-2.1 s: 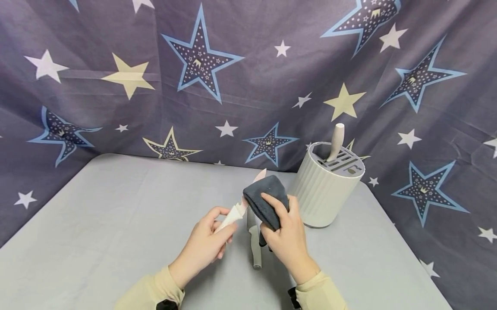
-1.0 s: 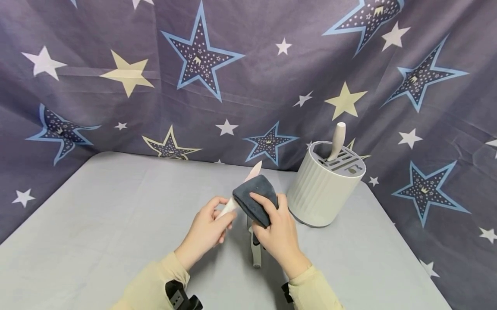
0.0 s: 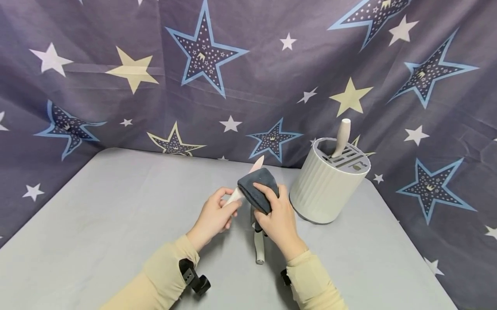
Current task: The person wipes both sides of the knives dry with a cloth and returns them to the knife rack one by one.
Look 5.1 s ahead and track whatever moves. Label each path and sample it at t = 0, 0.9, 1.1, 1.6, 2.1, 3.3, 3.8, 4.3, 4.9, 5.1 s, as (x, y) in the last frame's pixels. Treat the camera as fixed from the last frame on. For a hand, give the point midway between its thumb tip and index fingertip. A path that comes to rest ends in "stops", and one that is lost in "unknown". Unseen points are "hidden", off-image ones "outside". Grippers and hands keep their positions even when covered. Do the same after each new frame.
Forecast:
small pale pink knife: (240, 190) (241, 193) (242, 194) (246, 199) (243, 198) (234, 193) (238, 189) (246, 193) (252, 195) (253, 195)
folded dark gray cloth: (259, 188) (262, 184) (265, 184) (276, 185) (271, 186) (252, 192) (264, 197) (270, 192) stops
left hand: (234, 198) (232, 202) (232, 205) (234, 209) (233, 208) (227, 201) (229, 201) (235, 202) stops
right hand: (250, 195) (254, 191) (257, 190) (267, 186) (260, 190) (245, 200) (261, 192) (270, 188) stops

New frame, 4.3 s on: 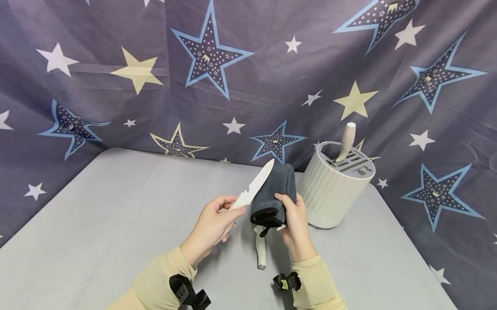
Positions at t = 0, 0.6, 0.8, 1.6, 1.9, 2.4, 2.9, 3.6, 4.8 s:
folded dark gray cloth: (273, 195) (274, 196) (274, 196) (273, 195) (271, 197) (266, 201) (259, 206) (258, 210) (275, 197)
right hand: (273, 191) (273, 191) (274, 190) (274, 189) (272, 191) (266, 193) (259, 197) (257, 200) (278, 189)

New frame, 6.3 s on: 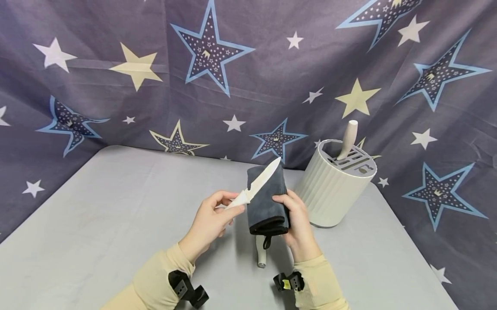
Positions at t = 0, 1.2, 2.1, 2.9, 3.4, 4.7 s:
small pale pink knife: (249, 195) (246, 196) (244, 200) (242, 195) (241, 185) (249, 201)
folded dark gray cloth: (267, 201) (266, 199) (260, 202) (257, 210) (254, 225) (263, 204)
left hand: (237, 203) (238, 204) (240, 205) (239, 199) (238, 191) (247, 206)
right hand: (267, 192) (265, 191) (254, 192) (248, 202) (246, 215) (255, 193)

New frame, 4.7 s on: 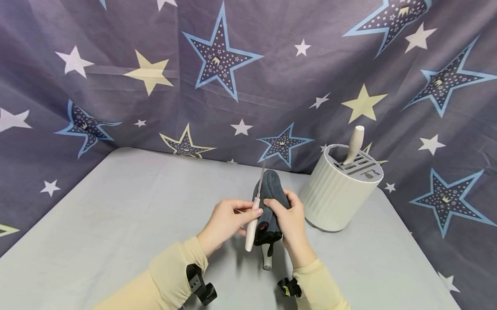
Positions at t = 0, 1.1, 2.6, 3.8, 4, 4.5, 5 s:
small pale pink knife: (256, 203) (247, 196) (250, 194) (251, 195) (249, 193) (244, 188) (248, 190)
folded dark gray cloth: (269, 207) (276, 202) (272, 203) (265, 211) (263, 215) (257, 223) (261, 219)
left hand: (254, 208) (243, 201) (247, 199) (249, 201) (247, 199) (242, 194) (246, 197)
right hand: (262, 195) (274, 194) (269, 193) (256, 201) (253, 205) (249, 212) (253, 207)

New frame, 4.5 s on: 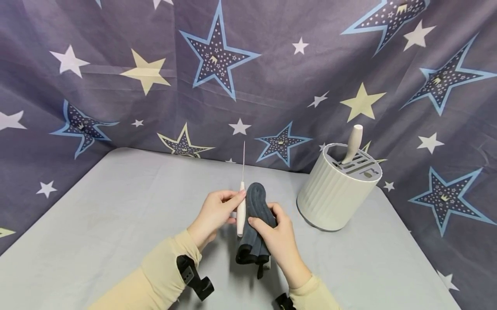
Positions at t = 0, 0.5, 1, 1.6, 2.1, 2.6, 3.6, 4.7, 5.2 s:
small pale pink knife: (242, 188) (246, 190) (254, 200) (252, 200) (248, 196) (248, 194) (252, 191) (283, 160) (307, 158)
folded dark gray cloth: (256, 223) (259, 219) (267, 212) (266, 216) (261, 224) (260, 228) (276, 223) (284, 222) (283, 221)
left hand: (240, 194) (245, 197) (251, 209) (249, 207) (246, 203) (246, 201) (249, 199) (264, 169) (284, 160)
right hand: (247, 212) (251, 207) (258, 202) (256, 207) (253, 214) (253, 217) (273, 212) (281, 212) (281, 211)

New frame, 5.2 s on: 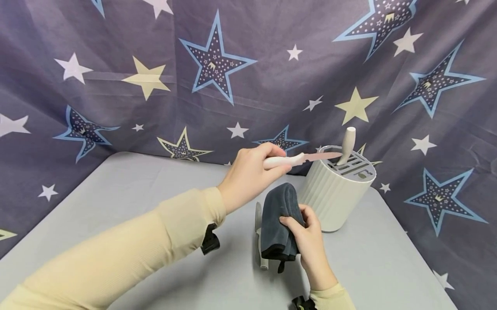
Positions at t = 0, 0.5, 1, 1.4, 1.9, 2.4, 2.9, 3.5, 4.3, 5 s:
small pale pink knife: (301, 158) (322, 157) (326, 163) (326, 159) (324, 160) (328, 155) (326, 150) (332, 153) (341, 157) (343, 157)
folded dark gray cloth: (280, 221) (283, 222) (284, 223) (283, 223) (282, 224) (283, 223) (283, 222) (283, 224) (285, 227) (301, 215)
left hand: (280, 161) (299, 159) (311, 158) (310, 155) (311, 156) (314, 145) (315, 137) (324, 137) (332, 149) (307, 160)
right hand: (278, 211) (281, 211) (283, 210) (282, 211) (281, 211) (282, 212) (282, 211) (280, 212) (282, 211) (299, 204)

